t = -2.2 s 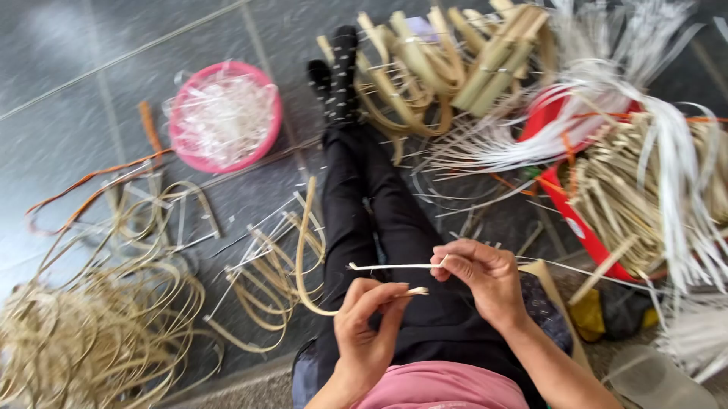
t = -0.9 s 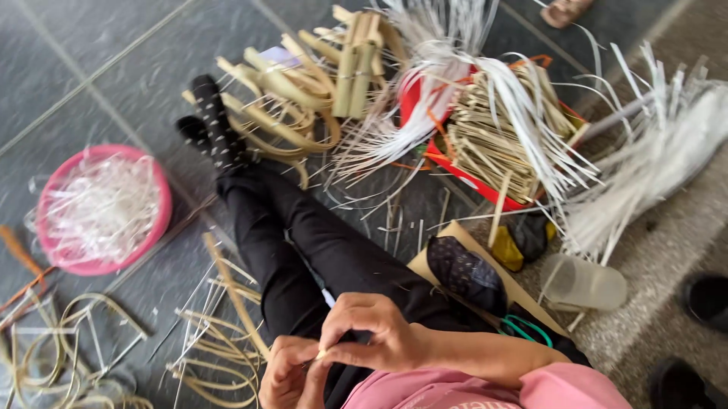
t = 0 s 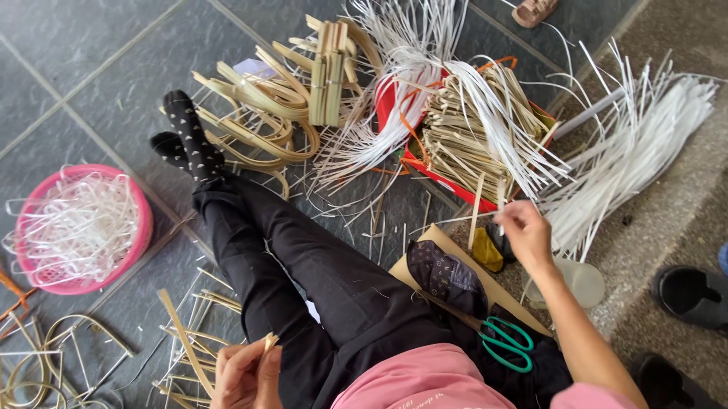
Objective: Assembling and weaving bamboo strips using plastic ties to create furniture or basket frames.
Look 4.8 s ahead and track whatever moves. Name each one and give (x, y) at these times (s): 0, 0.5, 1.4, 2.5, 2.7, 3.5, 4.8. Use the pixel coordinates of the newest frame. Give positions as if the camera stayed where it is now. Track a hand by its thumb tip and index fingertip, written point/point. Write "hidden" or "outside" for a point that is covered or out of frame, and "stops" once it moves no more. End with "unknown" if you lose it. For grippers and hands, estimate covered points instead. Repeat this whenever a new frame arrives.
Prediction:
curved bamboo strip frame with crossbar: (202, 369) (226, 376) (239, 396) (228, 394) (233, 402) outside outside
white plastic binding strip: (502, 207) (371, 277) (345, 299) (319, 321) (319, 306) (316, 328) (315, 310)
left hand: (275, 347)/(265, 342) (306, 340)/(302, 329) (308, 336)/(304, 320) (317, 336)/(313, 335) (319, 343)/(318, 333) (315, 348)/(311, 330) (318, 361)/(308, 351)
right hand: (500, 217)/(503, 212) (359, 407)/(346, 403) (321, 320)/(312, 311) (324, 319)/(316, 309) (308, 294)/(316, 287) (301, 321)/(313, 329) (311, 281)/(326, 302)

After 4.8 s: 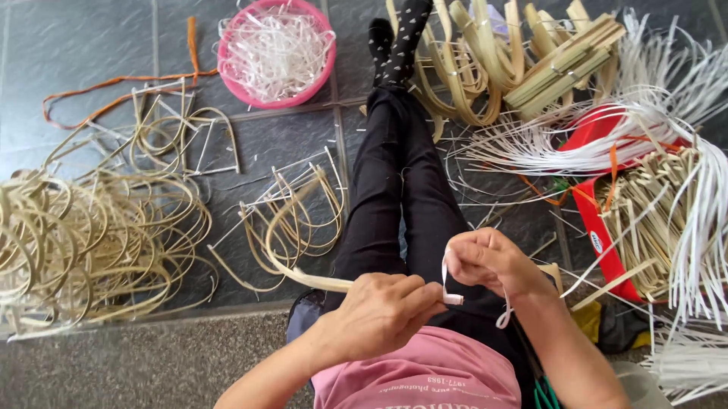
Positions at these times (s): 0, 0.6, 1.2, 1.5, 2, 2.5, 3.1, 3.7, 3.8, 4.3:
curved bamboo strip frame with crossbar: (324, 283) (345, 282) (346, 291) (353, 296) (311, 227) (363, 209) (346, 226) (353, 226) (354, 227) (339, 229)
white plastic binding strip: (445, 270) (479, 265) (462, 318) (477, 316) (464, 214) (447, 230) (360, 242) (407, 244) (400, 257) (361, 243)
left hand: (440, 313)/(439, 299) (451, 334)/(453, 313) (420, 339)/(417, 318) (423, 338)/(417, 335) (283, 233)/(281, 223) (355, 262)/(350, 247) (374, 276)/(364, 257) (354, 275)/(346, 260) (356, 273)/(348, 259) (363, 276)/(348, 258)
right hand: (461, 245)/(457, 271) (392, 300)/(379, 275) (491, 331)/(499, 314) (519, 321)/(507, 316) (652, 204)/(653, 203) (366, 251)/(363, 241) (353, 248)/(360, 242) (409, 220)/(402, 210) (378, 283)/(371, 275) (355, 244)/(360, 241)

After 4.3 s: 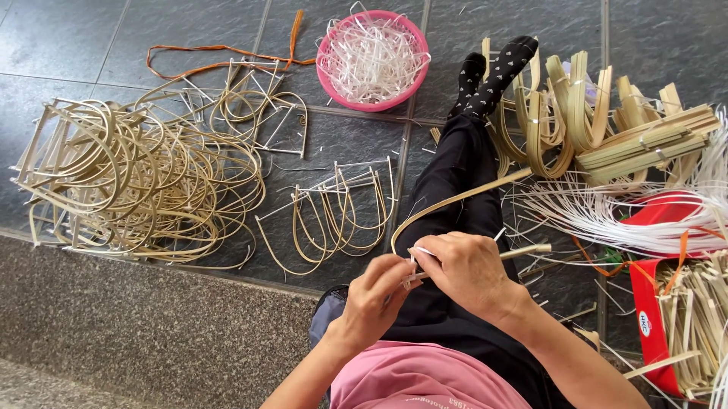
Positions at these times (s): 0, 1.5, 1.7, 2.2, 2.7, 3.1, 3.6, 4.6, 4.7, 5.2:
curved bamboo strip frame with crossbar: (404, 233) (408, 237) (404, 237) (419, 236) (406, 232) (408, 228) (428, 217) (432, 223) (426, 221) (408, 204)
white plastic binding strip: (421, 251) (418, 252) (423, 242) (439, 287) (422, 245) (451, 213) (450, 252) (487, 264) (518, 244) (532, 292)
left hand: (415, 283)/(407, 262) (416, 280)/(412, 271) (416, 282)/(415, 269) (408, 278)/(406, 265) (418, 284)/(415, 263) (394, 268)/(390, 262) (429, 256)/(432, 252) (453, 295)/(456, 282) (458, 309)/(461, 296) (450, 269)/(454, 264)
right hand: (416, 250)/(420, 250) (416, 247)/(420, 243) (429, 236)/(433, 234) (424, 298)/(421, 297) (419, 247)/(426, 250) (501, 234)/(495, 218) (470, 246)/(474, 209) (492, 261)/(482, 274) (543, 233)/(527, 243) (571, 308)/(557, 291)

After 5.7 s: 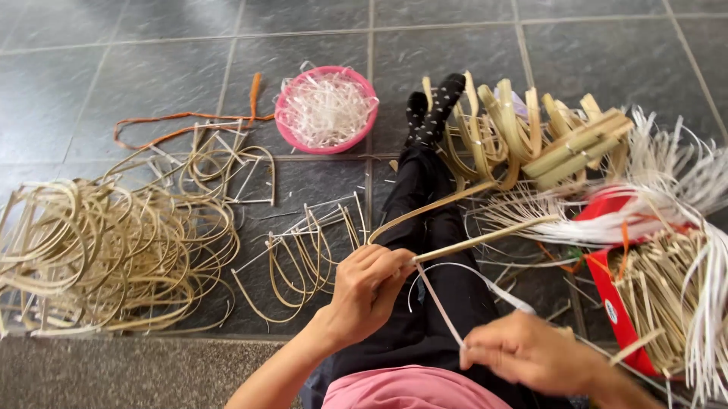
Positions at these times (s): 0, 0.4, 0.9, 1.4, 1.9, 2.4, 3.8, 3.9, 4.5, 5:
curved bamboo strip frame with crossbar: (398, 227) (368, 226) (403, 248) (403, 242) (404, 241) (413, 243) (392, 223) (386, 229) (385, 178) (397, 211)
white plastic binding strip: (455, 335) (505, 307) (457, 262) (463, 231) (469, 230) (470, 242) (414, 337) (411, 338) (467, 295) (461, 292)
left hand: (409, 269)/(410, 259) (414, 283)/(411, 279) (426, 316)/(424, 304) (426, 322)/(426, 307) (431, 322)/(431, 308) (434, 321)/(432, 307) (395, 291)/(406, 269) (399, 288)/(402, 279) (355, 225)/(356, 214) (412, 251)/(416, 240)
right hand: (472, 357)/(472, 369) (553, 322)/(538, 314) (472, 244)/(468, 263) (477, 211)/(473, 220) (489, 207)/(484, 220) (485, 220)/(481, 241) (419, 353)/(426, 378) (415, 359)/(423, 385) (516, 335)/(506, 343) (470, 278)/(469, 241)

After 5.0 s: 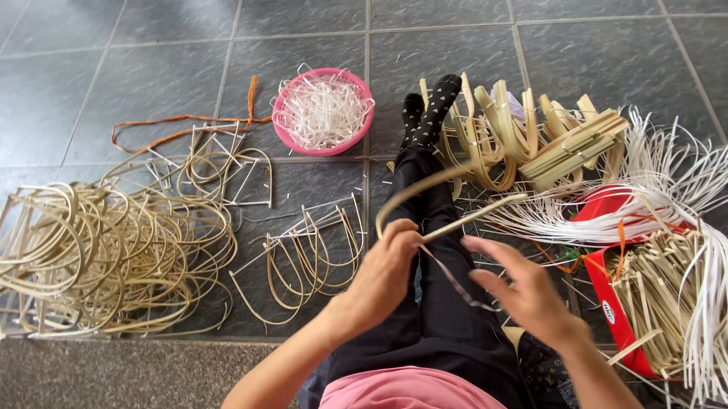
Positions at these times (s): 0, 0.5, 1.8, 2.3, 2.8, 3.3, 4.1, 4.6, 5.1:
curved bamboo strip frame with crossbar: (398, 207) (405, 234) (345, 216) (344, 216) (338, 214) (336, 220) (328, 221) stops
white plastic binding strip: (461, 290) (457, 237) (433, 321) (443, 321) (448, 311) (457, 289) (425, 303) (433, 319) (441, 318)
left hand: (412, 247)/(417, 236) (435, 298)/(428, 288) (400, 270)/(411, 240) (404, 271)/(417, 242) (409, 264)/(416, 244) (413, 263)/(413, 256) (411, 264)/(405, 247) (411, 262)/(391, 259) (412, 264)/(393, 262)
right hand: (470, 275)/(470, 239) (475, 213)/(471, 216) (446, 345)/(446, 352) (456, 336)/(458, 341) (466, 344)/(458, 345) (478, 305)/(468, 309) (436, 333)/(443, 346) (442, 344)/(444, 356) (456, 346)/(449, 346)

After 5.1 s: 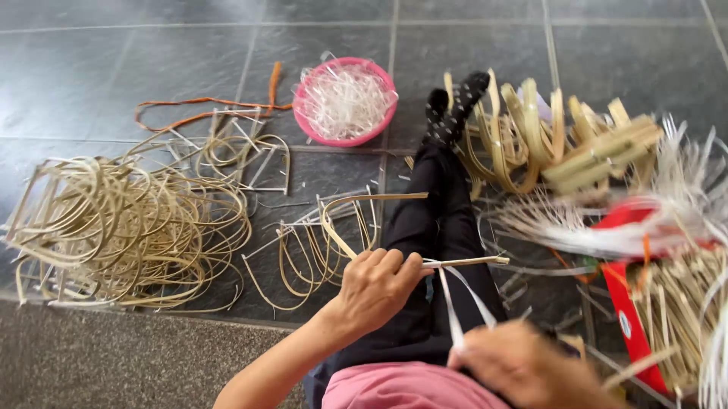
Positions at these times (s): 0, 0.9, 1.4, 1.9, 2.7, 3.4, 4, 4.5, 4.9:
curved bamboo strip frame with crossbar: (345, 218) (373, 244) (394, 262) (417, 260) (436, 269) (444, 268) (436, 265) (442, 269) (437, 264)
white plastic binding strip: (455, 327) (425, 252) (437, 315) (447, 314) (469, 281) (458, 335) (481, 280) stops
left hand: (429, 271)/(410, 267) (392, 284)/(400, 261) (417, 298)/(421, 288) (429, 306)/(445, 274) (460, 317)/(454, 308) (435, 307)/(453, 283) (445, 316)/(457, 308) (463, 322)/(459, 315) (444, 315)/(457, 306)
right hand: (470, 358)/(462, 357) (447, 240)/(435, 246) (439, 317)/(424, 296) (456, 326)/(443, 319) (481, 270)/(478, 283) (470, 364)/(465, 376) (501, 266)/(491, 282) (492, 255)/(488, 275) (497, 272)/(486, 289)

